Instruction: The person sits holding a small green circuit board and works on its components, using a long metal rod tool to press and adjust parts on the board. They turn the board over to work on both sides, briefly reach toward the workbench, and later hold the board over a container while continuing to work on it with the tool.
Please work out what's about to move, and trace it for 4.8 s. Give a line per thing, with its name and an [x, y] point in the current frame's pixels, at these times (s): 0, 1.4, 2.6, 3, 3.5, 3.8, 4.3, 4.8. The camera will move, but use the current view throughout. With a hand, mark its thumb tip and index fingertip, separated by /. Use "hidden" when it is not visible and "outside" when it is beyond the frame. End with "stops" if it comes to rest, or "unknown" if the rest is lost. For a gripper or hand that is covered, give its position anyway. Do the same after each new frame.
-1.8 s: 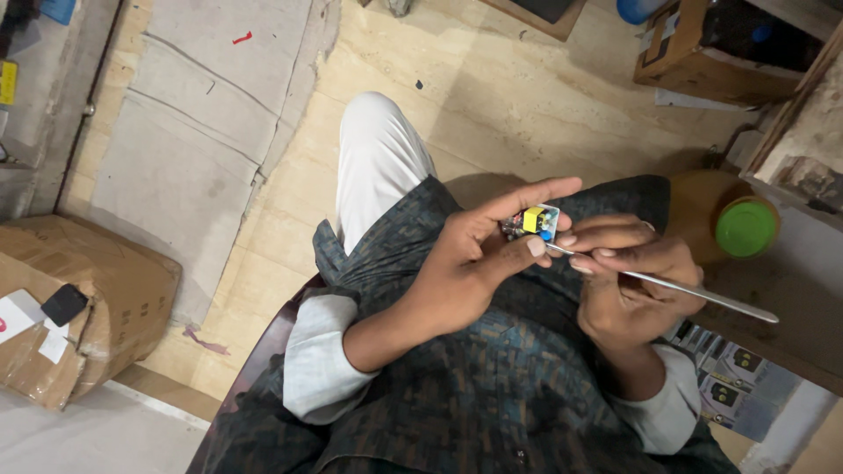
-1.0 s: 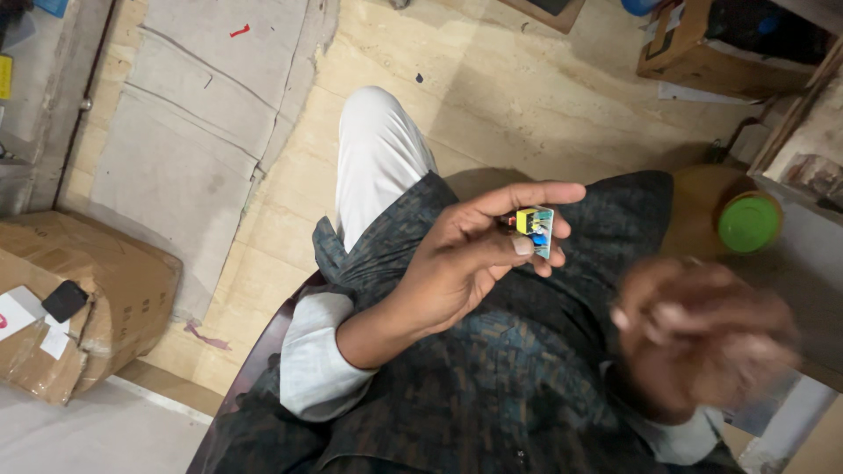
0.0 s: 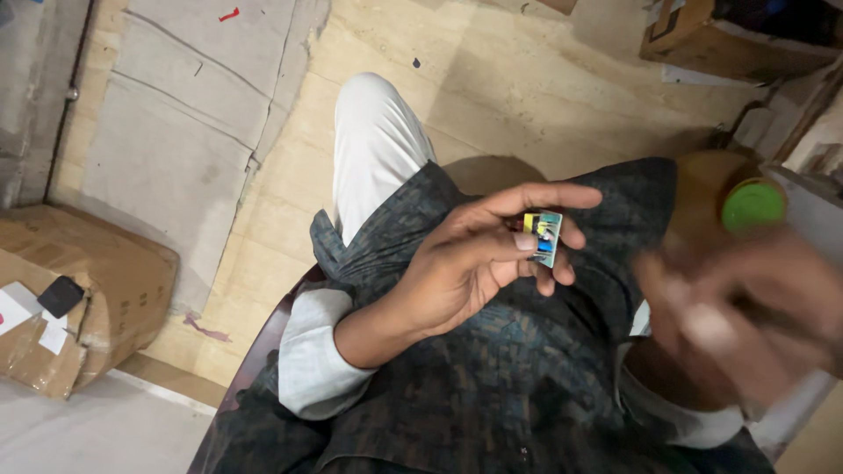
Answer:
small green circuit board: [541, 236] [581, 235] [568, 259] [570, 265] [568, 257] [566, 250] [564, 243] [558, 233]
long flat metal rod tool: hidden [691, 281] [669, 332] [676, 330] [669, 335] [665, 324] [658, 319] [655, 312]
left hand: [532, 242]/[577, 204] [554, 247]/[568, 165] [572, 274]/[589, 238] [572, 275]/[592, 244] [563, 269]/[569, 234] [555, 256]/[561, 230] [553, 251]/[558, 221] [550, 248]/[555, 212]
right hand: [705, 295]/[701, 270] [606, 239]/[629, 223] [587, 260]/[609, 248] [586, 266]/[610, 250] [590, 260]/[614, 247] [583, 254]/[611, 241] [584, 248]/[609, 233] [589, 243]/[608, 234]

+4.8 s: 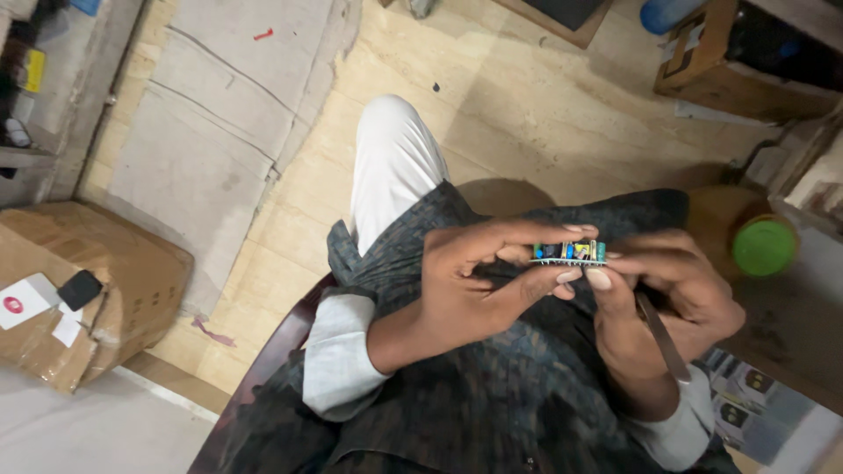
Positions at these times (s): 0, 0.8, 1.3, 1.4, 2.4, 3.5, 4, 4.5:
small green circuit board: [569, 253] [583, 140] [586, 161] [583, 185] [554, 257] [570, 225] [564, 232] [565, 253]
long flat metal rod tool: [661, 336] [669, 278] [673, 248] [673, 245] [654, 336] [695, 292] [679, 298] [643, 331]
left hand: [561, 267]/[567, 232] [564, 182]/[567, 145] [571, 196]/[577, 163] [571, 219]/[578, 183] [548, 269]/[559, 216] [563, 254]/[578, 203] [564, 250]/[580, 205] [551, 259]/[570, 219]
right hand: [599, 265]/[617, 257] [589, 125]/[598, 126] [598, 159]/[611, 162] [610, 188]/[624, 188] [585, 278]/[606, 232] [595, 239]/[622, 218] [590, 240]/[618, 204] [578, 254]/[613, 212]

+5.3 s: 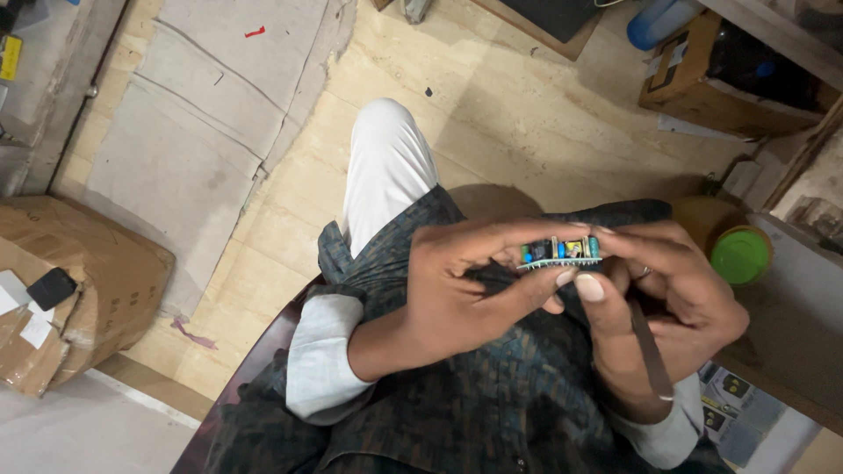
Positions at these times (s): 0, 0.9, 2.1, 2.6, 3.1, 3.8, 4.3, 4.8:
small green circuit board: [560, 252] [557, 235] [575, 251] [573, 250] [574, 259] [573, 247] [573, 235] [573, 236]
long flat metal rod tool: [647, 342] [650, 299] [678, 300] [681, 282] [688, 296] [688, 278] [684, 250] [693, 241]
left hand: [562, 270]/[572, 234] [557, 259]/[571, 211] [542, 255]/[582, 220] [538, 256]/[575, 216] [538, 265]/[574, 231] [535, 241]/[577, 220] [540, 234]/[576, 218] [541, 245]/[572, 201]
right hand: [583, 270]/[611, 233] [590, 244]/[603, 224] [622, 242]/[626, 229] [617, 246]/[616, 232] [619, 253]/[621, 238] [623, 247]/[624, 226] [626, 239]/[620, 221] [614, 235]/[607, 214]

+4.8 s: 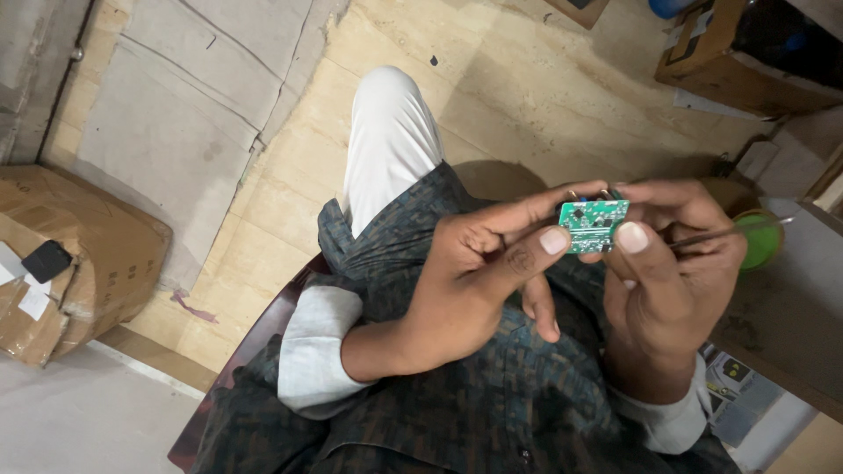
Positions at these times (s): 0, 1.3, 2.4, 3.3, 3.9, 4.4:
small green circuit board: [591, 225] [593, 237] [611, 313] [628, 320] [653, 323] [667, 307]
long flat metal rod tool: [722, 234] [718, 235] [690, 373] [699, 354] [720, 355] [724, 335]
left hand: [558, 236]/[592, 188] [555, 251]/[590, 210] [559, 285]/[627, 284] [618, 322]/[672, 308] [654, 327]/[712, 313] [670, 326]/[725, 298]
right hand: [635, 226]/[628, 202] [633, 245]/[632, 217] [618, 306]/[648, 265] [632, 305]/[642, 281] [656, 303]/[667, 283] [664, 284]/[674, 272]

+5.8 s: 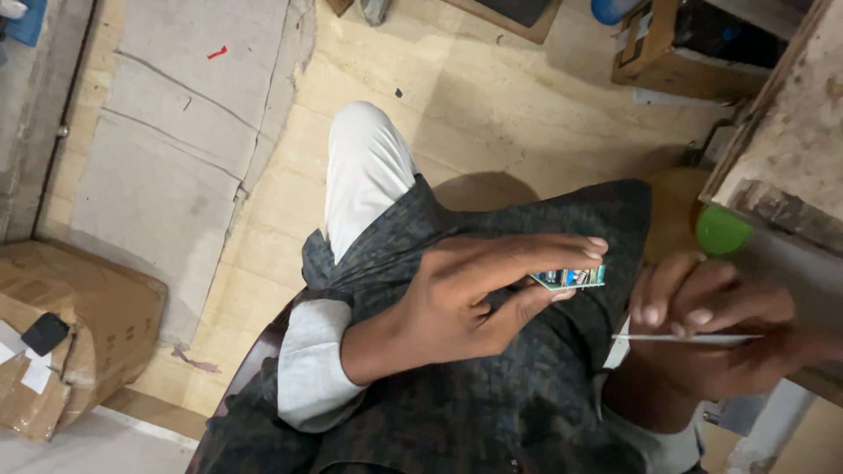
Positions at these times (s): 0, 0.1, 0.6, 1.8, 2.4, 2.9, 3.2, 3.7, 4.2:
small green circuit board: [570, 276] [577, 281] [581, 285] [566, 303] [568, 301] [576, 305] [576, 306] [522, 282] [475, 240]
long flat metal rod tool: [688, 338] [685, 345] [732, 356] [664, 390] [641, 399] [710, 366] [782, 417] outside outside
left hand: [559, 288]/[583, 260] [564, 289]/[590, 260] [559, 293]/[594, 259] [558, 292]/[585, 272] [551, 287]/[586, 271] [558, 310]/[567, 283] [549, 309]/[584, 275] [517, 272]/[538, 256] [473, 251]/[485, 221]
right hand: [841, 334]/[706, 317] [832, 341]/[695, 328] [776, 388]/[725, 321] [620, 339]/[619, 321] [587, 337]/[599, 330] [736, 466]/[704, 395] [747, 409]/[708, 372] outside/[815, 337] outside

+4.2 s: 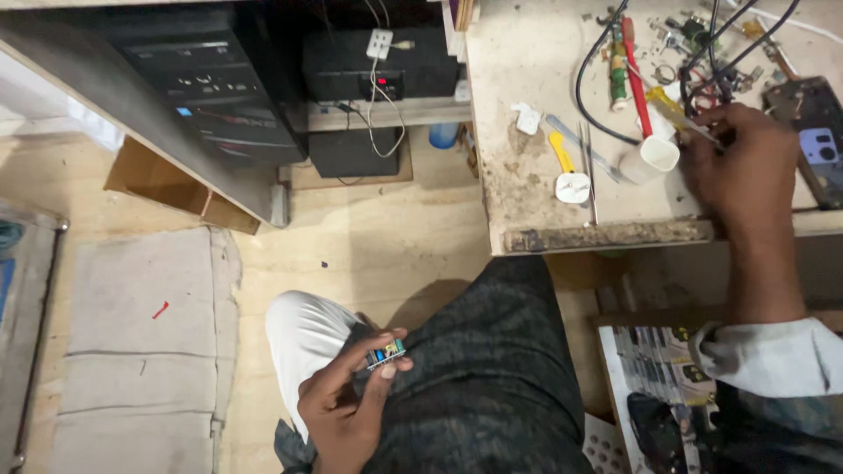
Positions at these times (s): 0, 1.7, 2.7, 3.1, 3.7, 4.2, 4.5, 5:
small green circuit board: [385, 353] [354, 372] [392, 345] [415, 347] [425, 323] [389, 294] [406, 262] [326, 245]
round brownish translucent container: hidden hidden [544, 175] [544, 175] [544, 175] [530, 219] [452, 306] [382, 266]
thin metal tweezers: [589, 171] [589, 171] [589, 171] [669, 177] [674, 241] [530, 249] [455, 330] [420, 263]
left hand: [388, 362]/[384, 334] [361, 379]/[355, 351] [393, 356]/[396, 330] [416, 356]/[421, 331] [424, 329]/[431, 306] [387, 298]/[394, 276] [396, 262]/[411, 248] [320, 251]/[330, 237]
right hand: [703, 143]/[711, 133] [547, 20]/outside [591, 144]/[612, 141] [740, 121]/[722, 136] [729, 225]/[698, 207] [496, 263]/[538, 185] [436, 344]/[466, 313] [455, 292]/[445, 252]

